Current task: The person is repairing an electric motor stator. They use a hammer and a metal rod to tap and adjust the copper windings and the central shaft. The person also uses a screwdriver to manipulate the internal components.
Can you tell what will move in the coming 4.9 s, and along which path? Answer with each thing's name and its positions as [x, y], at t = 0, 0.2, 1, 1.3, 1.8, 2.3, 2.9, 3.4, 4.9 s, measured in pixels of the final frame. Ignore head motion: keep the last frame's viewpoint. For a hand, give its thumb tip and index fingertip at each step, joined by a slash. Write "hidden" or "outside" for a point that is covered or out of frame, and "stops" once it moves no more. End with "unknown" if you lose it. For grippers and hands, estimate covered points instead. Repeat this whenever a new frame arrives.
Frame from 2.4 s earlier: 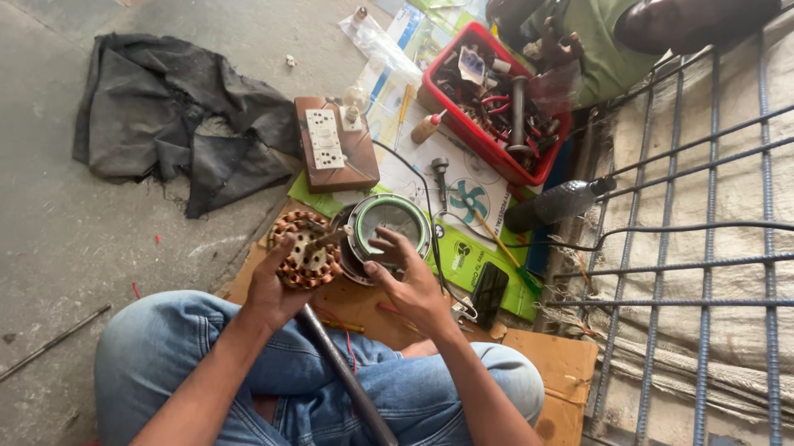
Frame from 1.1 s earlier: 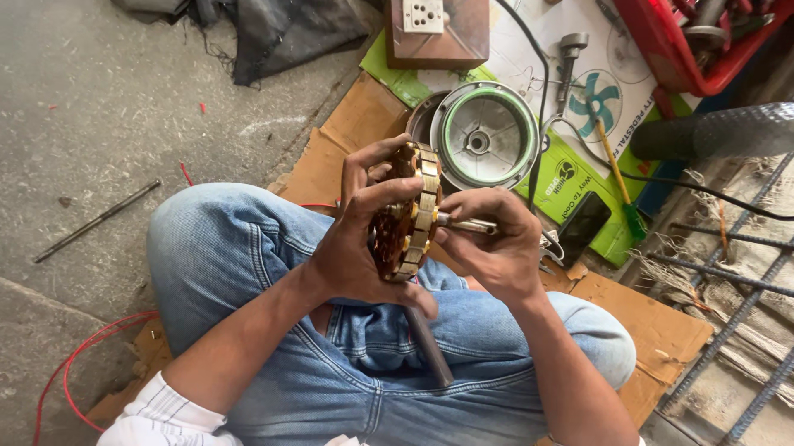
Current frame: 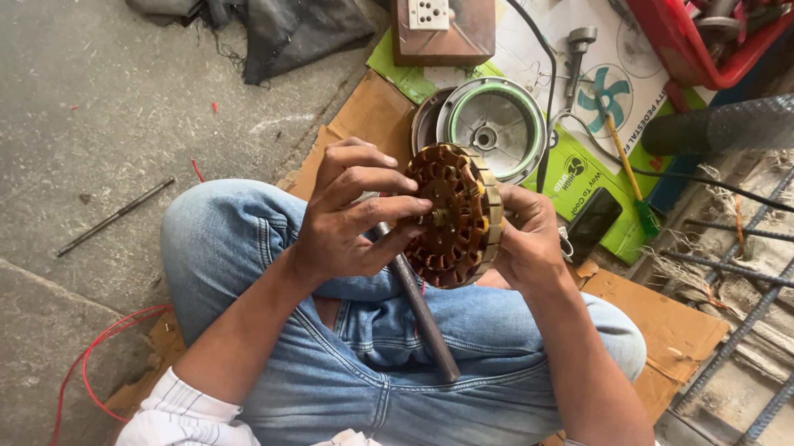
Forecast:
copper-wound motor stator with shaft: [452, 217] [444, 220] [438, 222] [425, 236] [360, 133] [345, 136] [348, 149] [352, 156] [373, 162]
left hand: [421, 226]/[420, 208] [418, 226]/[414, 208] [408, 234]/[396, 165] [408, 224]/[430, 158] [371, 147]/[347, 124] [352, 137]/[339, 95] [360, 127]/[355, 98] [376, 132]/[365, 106] [406, 161]/[410, 129]
right hand: [492, 214]/[476, 200] [486, 223]/[471, 213] [482, 224]/[470, 214] [462, 222]/[472, 196] [417, 192]/[421, 157] [420, 246]/[403, 223] [530, 180]/[529, 138] [705, 96]/[690, 86] [559, 126]/[559, 114]

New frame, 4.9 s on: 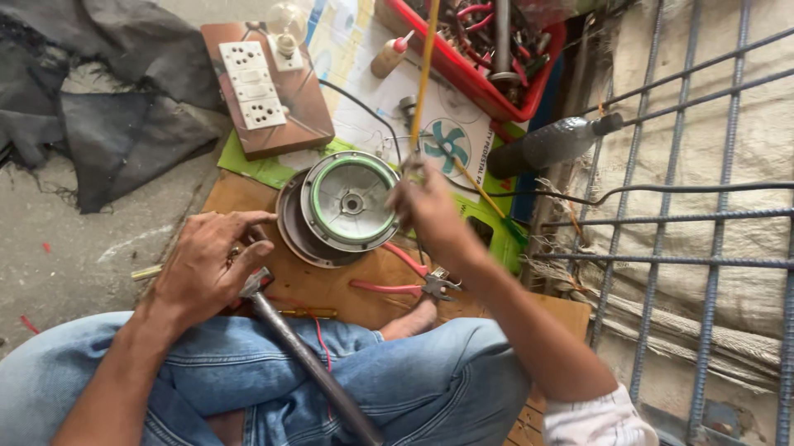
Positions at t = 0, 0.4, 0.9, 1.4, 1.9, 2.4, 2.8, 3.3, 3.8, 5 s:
copper-wound motor stator with shaft: [237, 258] [227, 276] [208, 259] [211, 254] [214, 272] [213, 268] [217, 268] [217, 272] [222, 276] [225, 258]
metal-handled hammer: [306, 358] [306, 358] [306, 358] [306, 358] [306, 358] [306, 358] [304, 344] [492, 238] [449, 230] [444, 250]
long yellow-sleeved screwdriver rod: [424, 74] [153, 163] [115, 165] [136, 164] [188, 154] [167, 166] [147, 162] [166, 164] [232, 199] [352, 197]
dark red-handled pliers: hidden hidden hidden hidden [455, 244] [331, 321] [338, 318] stops
left hand: [269, 248]/[269, 217] [235, 237]/[235, 227] [184, 248]/[194, 258] [215, 252]/[216, 253] [230, 205]/[228, 200] [226, 197]/[229, 189] [225, 197]/[229, 190] [240, 204]/[239, 194] [264, 234]/[262, 220] [241, 249]/[262, 199]
right hand: [402, 181]/[401, 171] [257, 284]/[250, 259] [490, 69]/[492, 68] unknown

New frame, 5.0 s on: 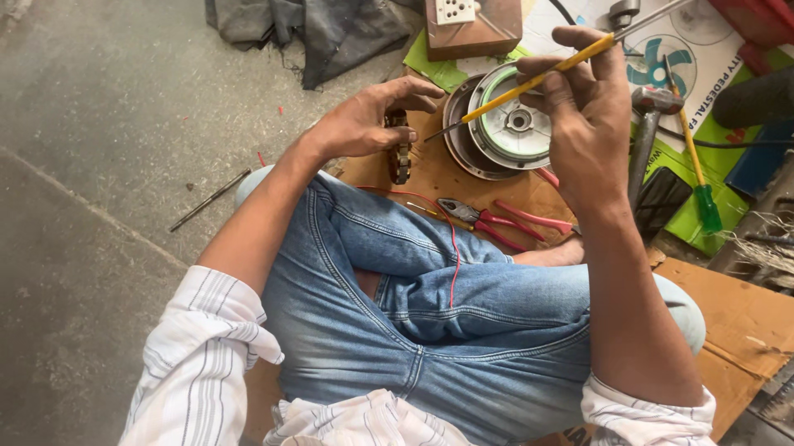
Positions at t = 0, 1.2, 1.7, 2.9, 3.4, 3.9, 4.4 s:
copper-wound motor stator with shaft: [398, 144] [399, 154] [398, 155] [402, 169] [404, 175] stops
long yellow-sleeved screwdriver rod: [541, 78] [564, 76] [550, 79] [448, 88] [428, 107] [455, 108] [452, 99]
dark red-handled pliers: [485, 219] [485, 219] [485, 219] [485, 219] [482, 222] [470, 218] [543, 201]
left hand: [413, 138]/[441, 92] [425, 123]/[429, 87] [423, 129]/[423, 131] [424, 139]/[430, 116] [428, 147]/[422, 111] [429, 150]/[431, 126] [429, 146]/[418, 114]
right hand: [547, 74]/[561, 36] [532, 82]/[521, 81] [509, 88]/[503, 85] [433, 115]/[438, 88] [510, 245]/[518, 231] [490, 227]/[488, 214] [558, 252]/[560, 214]

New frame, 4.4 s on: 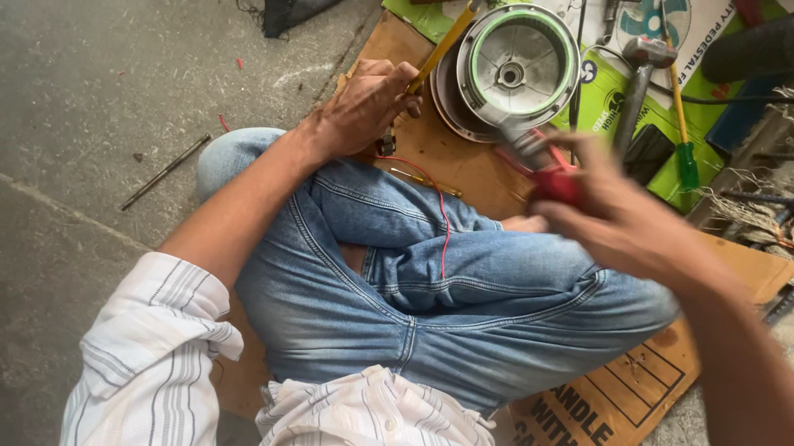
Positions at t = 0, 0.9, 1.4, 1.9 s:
left hand: [416, 102]/[407, 65] [415, 98]/[420, 67] [411, 103]/[422, 70] [411, 98]/[423, 76]
right hand: [554, 216]/[556, 176] [678, 71]/[686, 58] [694, 59]/[725, 29] [634, 78]/outside

